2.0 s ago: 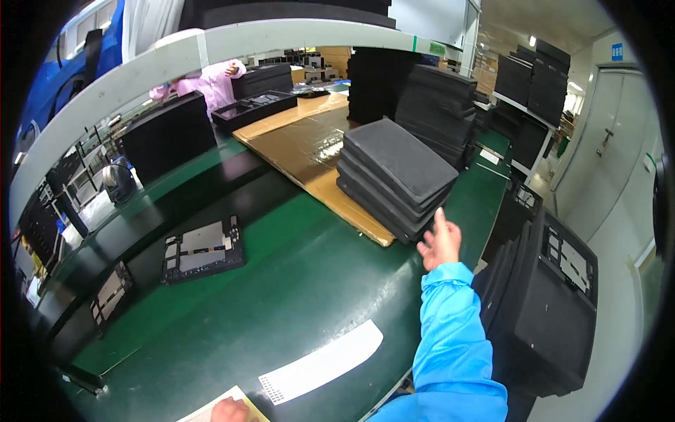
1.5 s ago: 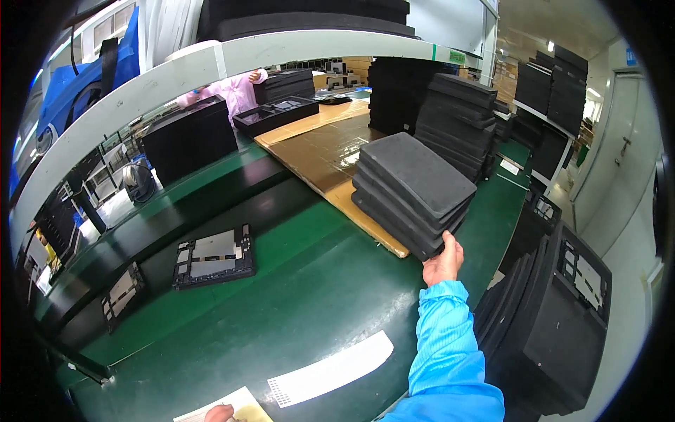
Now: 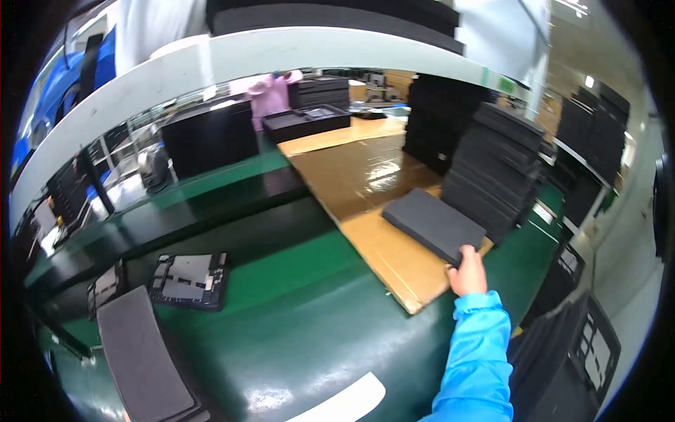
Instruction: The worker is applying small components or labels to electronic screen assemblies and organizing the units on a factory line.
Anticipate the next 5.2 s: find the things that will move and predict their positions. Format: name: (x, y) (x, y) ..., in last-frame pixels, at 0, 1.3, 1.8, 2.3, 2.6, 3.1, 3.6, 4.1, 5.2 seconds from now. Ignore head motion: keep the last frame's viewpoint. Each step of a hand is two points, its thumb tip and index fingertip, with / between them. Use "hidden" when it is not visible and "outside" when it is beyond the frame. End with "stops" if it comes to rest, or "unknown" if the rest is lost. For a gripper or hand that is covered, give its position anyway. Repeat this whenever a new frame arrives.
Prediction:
stack of black foam pads: (142, 357) (155, 361) (156, 364) (158, 361) (162, 355) (157, 356) (141, 358) (254, 309) (223, 335)
black foam pad: (435, 223) (236, 357) outside outside outside outside outside outside hidden
black foam pad: hidden (366, 261) (371, 253) (224, 353) (241, 347) (222, 352) (222, 352) (222, 352) hidden
black foam pad: hidden hidden hidden hidden hidden hidden (115, 365) (171, 376) (154, 368)
black tweezers: hidden (248, 388) (397, 260) (265, 392) (302, 352) hidden hidden hidden hidden
left hand: (159, 382)/(164, 374) (145, 403)/(146, 394) (145, 406)/(145, 396) (150, 402)/(149, 386) (155, 395)/(156, 379) (147, 393)/(143, 378) (146, 403)/(133, 377) (158, 406)/(141, 385) (131, 387)/(136, 382)
right hand: (449, 264)/(459, 248) (267, 408)/(264, 404) (386, 288)/(380, 274) (275, 405)/(262, 388) (280, 362)/(286, 344) (219, 366)/(228, 351) (199, 363)/(206, 344) (303, 324)/(311, 305) (279, 346)/(287, 328)

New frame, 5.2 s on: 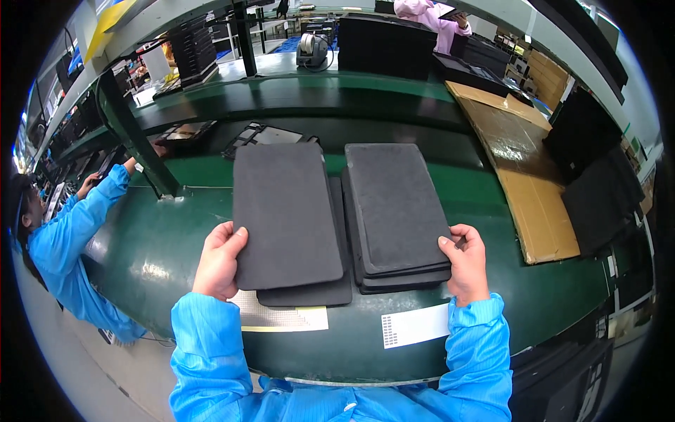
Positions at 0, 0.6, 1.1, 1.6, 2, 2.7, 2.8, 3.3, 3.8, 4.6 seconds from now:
stack of black foam pads: (397, 209) (398, 209) (398, 204) (439, 206) (435, 207) (426, 204) stops
black foam pad: (287, 215) (305, 223) (309, 220) (350, 221) (349, 221) (339, 217) (338, 216) (340, 199) (377, 178) (340, 231)
black foam pad: hidden hidden hidden hidden hidden hidden hidden (334, 264) (312, 228) (345, 302)
black tweezers: hidden (462, 239) (439, 254) (412, 271) (387, 285) (380, 275) (380, 269) (410, 248) (455, 255) (468, 280)
left hand: (245, 226)/(250, 223) (264, 235)/(258, 226) (276, 233)/(270, 217) (308, 226)/(301, 217) (325, 304)/(300, 242) (316, 304)/(298, 243) (314, 302)/(293, 241) (287, 239)/(277, 226) (302, 234)/(301, 223) (324, 309)/(287, 243)
right hand: (438, 241)/(450, 229) (439, 232)/(452, 223) (443, 228)/(449, 220) (485, 239)/(488, 233) (379, 293)/(376, 288) (370, 293)/(361, 278) (370, 288)/(362, 273) (388, 263)/(386, 244) (419, 258)/(432, 242) (439, 279)/(450, 271)

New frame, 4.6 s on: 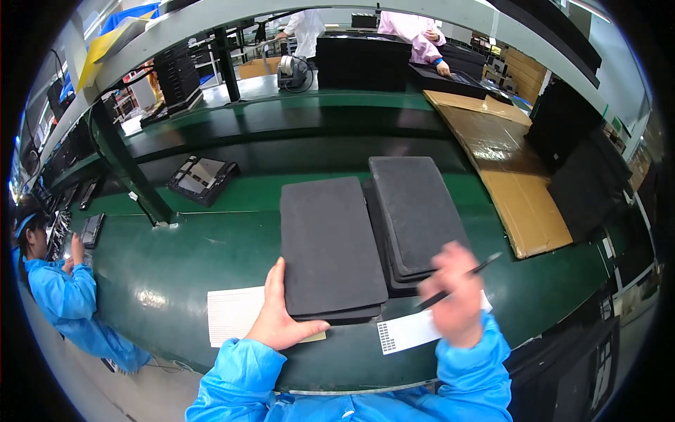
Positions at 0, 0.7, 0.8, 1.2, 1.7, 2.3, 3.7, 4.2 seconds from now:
stack of black foam pads: (418, 214) (416, 223) (414, 220) (416, 218) (420, 212) (423, 216) (394, 223) (394, 223)
black foam pad: (331, 246) (338, 229) (337, 226) (325, 235) (319, 236) (313, 233) (388, 217) (388, 217)
black foam pad: (343, 313) (341, 301) (346, 298) hidden hidden hidden hidden hidden
black tweezers: (460, 281) hidden hidden hidden hidden hidden (600, 386) (592, 400)
left hand: (322, 322)/(281, 261) (314, 290)/(287, 248) (313, 285)/(281, 244) (328, 290)/(291, 250) (319, 282)/(292, 253) (316, 283)/(286, 246) (382, 397)/(397, 390) (392, 401)/(417, 384)
right hand: (431, 282)/(441, 274) (458, 252)/(465, 243) (455, 253)/(463, 243) (460, 257)/(467, 238) (470, 246)/(465, 240) (478, 241)/(467, 237) (587, 395)/(596, 392) unknown

